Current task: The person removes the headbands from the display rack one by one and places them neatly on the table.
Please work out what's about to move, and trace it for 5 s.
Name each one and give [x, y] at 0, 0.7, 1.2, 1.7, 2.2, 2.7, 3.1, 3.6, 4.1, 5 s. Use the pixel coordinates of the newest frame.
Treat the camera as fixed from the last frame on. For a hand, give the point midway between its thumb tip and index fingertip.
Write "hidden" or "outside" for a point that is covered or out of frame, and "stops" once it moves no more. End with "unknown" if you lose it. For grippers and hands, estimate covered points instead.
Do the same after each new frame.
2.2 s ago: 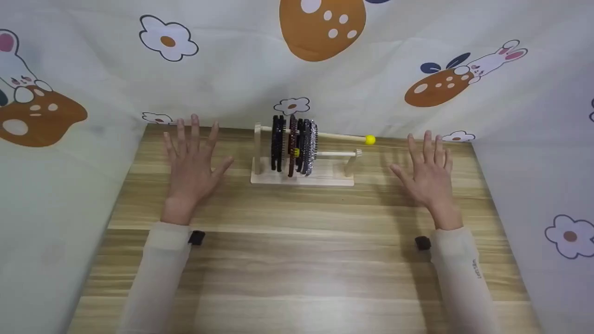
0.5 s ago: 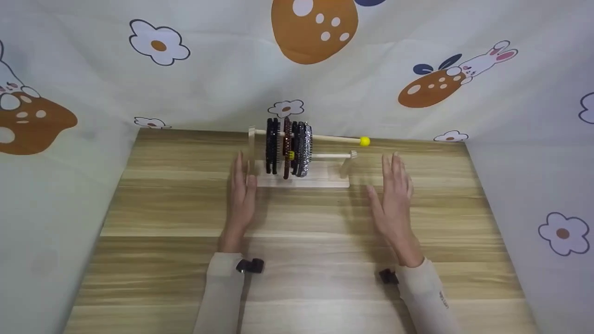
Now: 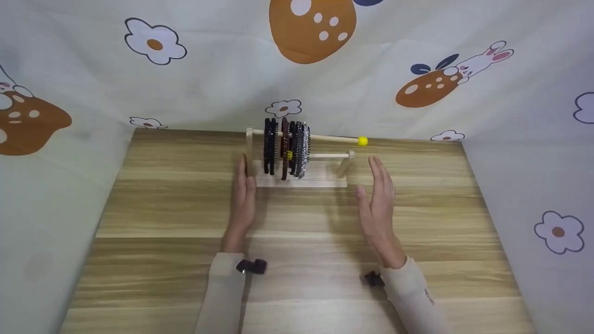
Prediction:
silver rhinestone headband: [305, 149] [305, 149] [305, 149] [305, 149] [306, 148] [308, 148] [310, 147] [314, 146] [319, 143] [332, 137]
right hand: [362, 172] [332, 163] [312, 160] [303, 154] [301, 154] [302, 155] [305, 155] [308, 154] [316, 153] [332, 146]

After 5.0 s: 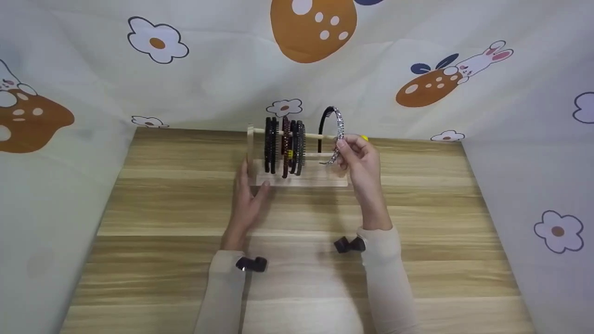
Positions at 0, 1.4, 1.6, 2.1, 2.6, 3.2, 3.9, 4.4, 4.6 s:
silver rhinestone headband: [332, 135] [350, 130] [354, 129] [367, 128] [377, 126] [391, 130] [391, 136] [388, 146] [388, 149]
right hand: [333, 145] [354, 142] [359, 141] [373, 141] [382, 140] [387, 146] [392, 156] [392, 168] [392, 171]

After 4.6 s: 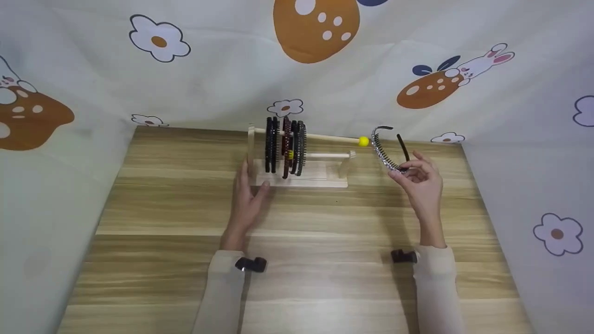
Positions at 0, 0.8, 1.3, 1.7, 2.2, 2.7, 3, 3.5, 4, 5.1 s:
silver rhinestone headband: [389, 150] [381, 160] [376, 170] [372, 173] stops
right hand: [392, 172] [386, 184] [383, 192] [380, 193] [378, 194] [375, 195] [375, 190] [376, 187] [380, 176] [371, 171]

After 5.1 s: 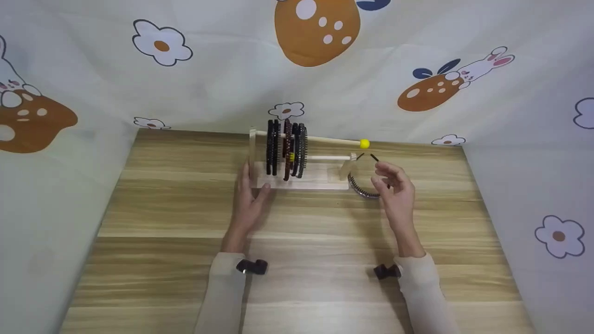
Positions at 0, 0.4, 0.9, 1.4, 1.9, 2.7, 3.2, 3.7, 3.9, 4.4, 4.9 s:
dark gray studded headband: [303, 150] [303, 150] [303, 150] [303, 150] [303, 150] [303, 150] [303, 150] [303, 150] [304, 150] [310, 148] [320, 145]
right hand: [372, 174] [361, 175] [344, 174] [328, 171] [313, 170] [299, 166] [297, 164] [297, 167] [298, 166] [304, 164] [315, 159]

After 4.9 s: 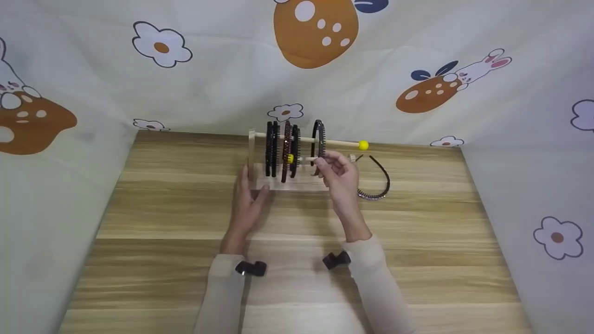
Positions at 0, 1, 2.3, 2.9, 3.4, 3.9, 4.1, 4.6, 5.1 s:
dark gray studded headband: [319, 147] [329, 137] [356, 131] [366, 128] [373, 129] [379, 136] [381, 138] [381, 142] [383, 148]
right hand: [314, 161] [329, 153] [355, 148] [365, 146] [371, 147] [376, 153] [376, 155] [381, 158] [388, 166]

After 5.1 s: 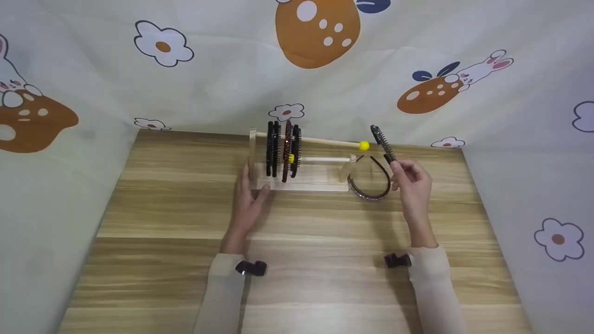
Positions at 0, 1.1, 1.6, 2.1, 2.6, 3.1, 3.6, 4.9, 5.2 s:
dark gray studded headband: [384, 148] [393, 170] [401, 175] [402, 180] [411, 181] stops
right hand: [389, 167] [397, 193] [405, 199] [408, 206] [418, 207] [423, 207] [421, 207] [417, 203] [417, 200]

